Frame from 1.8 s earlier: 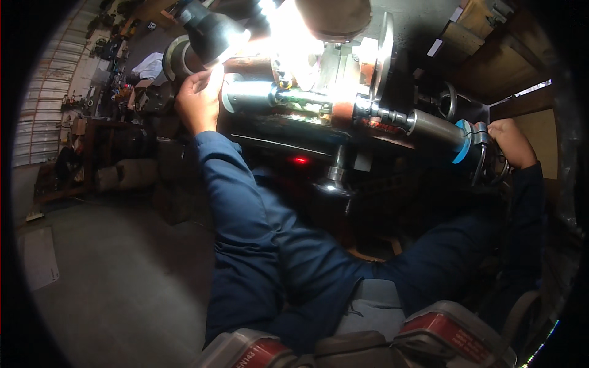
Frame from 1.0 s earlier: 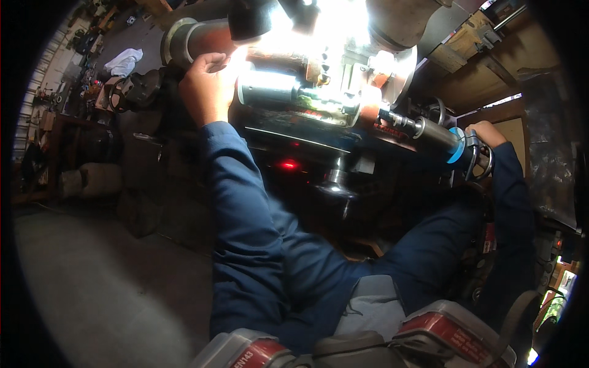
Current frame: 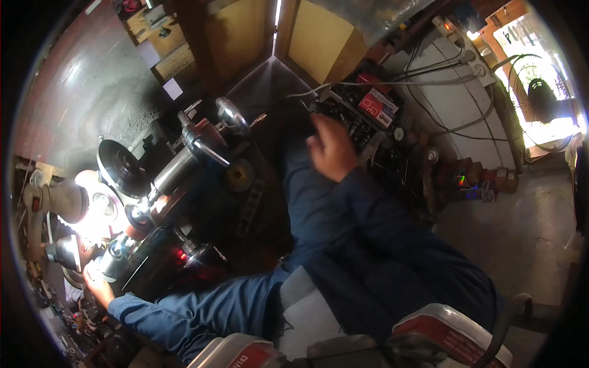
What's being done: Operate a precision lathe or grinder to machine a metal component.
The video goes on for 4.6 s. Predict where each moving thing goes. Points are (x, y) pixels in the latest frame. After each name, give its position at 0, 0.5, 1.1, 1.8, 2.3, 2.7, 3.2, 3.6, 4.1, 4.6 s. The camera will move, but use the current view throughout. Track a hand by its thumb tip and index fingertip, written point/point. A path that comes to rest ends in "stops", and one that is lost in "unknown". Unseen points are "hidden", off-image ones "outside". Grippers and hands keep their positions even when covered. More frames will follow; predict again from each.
metal vernier caliper: hidden hidden (373, 106) (250, 68) (276, 87) (187, 166) (138, 228) (133, 264) (142, 259) (150, 258)
right hand: (306, 138)/(309, 117) (346, 109)/(347, 108) (368, 110)/(381, 110) (243, 96)/(264, 93) (266, 107)/(287, 107) (199, 188)/(204, 179) (153, 254)/(159, 246) (151, 283)/(150, 286) (155, 267)/(158, 282) (160, 266)/(170, 284)

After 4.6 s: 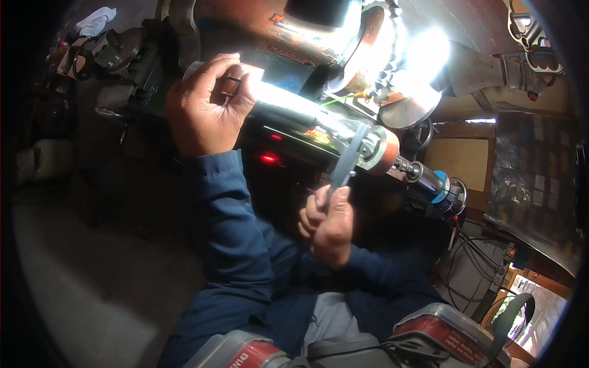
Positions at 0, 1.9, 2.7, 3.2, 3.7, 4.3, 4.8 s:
metal vernier caliper: (346, 164) (351, 166) (351, 166) (371, 198) (453, 227) hidden hidden
left hand: (252, 72)/(240, 56) (248, 76)/(238, 57) (249, 75)/(234, 57) (221, 65)/(218, 50) (197, 47)/(197, 41) (251, 33)/(249, 26) (225, 29)/(223, 24)
right hand: (349, 185)/(323, 203) (359, 185)/(331, 209) (359, 186)/(331, 210) (381, 223)/(378, 211) (448, 232)/(446, 234) (442, 237)/(449, 233) (351, 215)/(340, 196)

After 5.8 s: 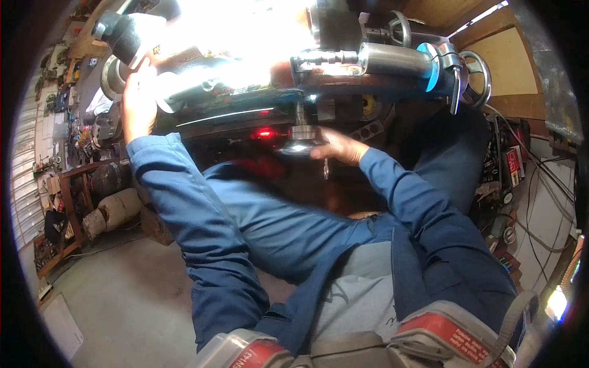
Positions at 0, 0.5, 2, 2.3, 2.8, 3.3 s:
spoked chrome handwheel: (475, 80) (475, 80) (472, 70) stops
left hand: (150, 73)/(151, 68) (147, 74)/(152, 70) (159, 61)/(155, 63) (162, 57)/(158, 57) (158, 73)/(148, 71) (155, 79)/(149, 75)
right hand: (312, 156)/(296, 135) (299, 157)/(294, 140) (451, 85)/(464, 67) (454, 86)/(468, 66) (456, 94)/(466, 77) (477, 82)/(495, 63)

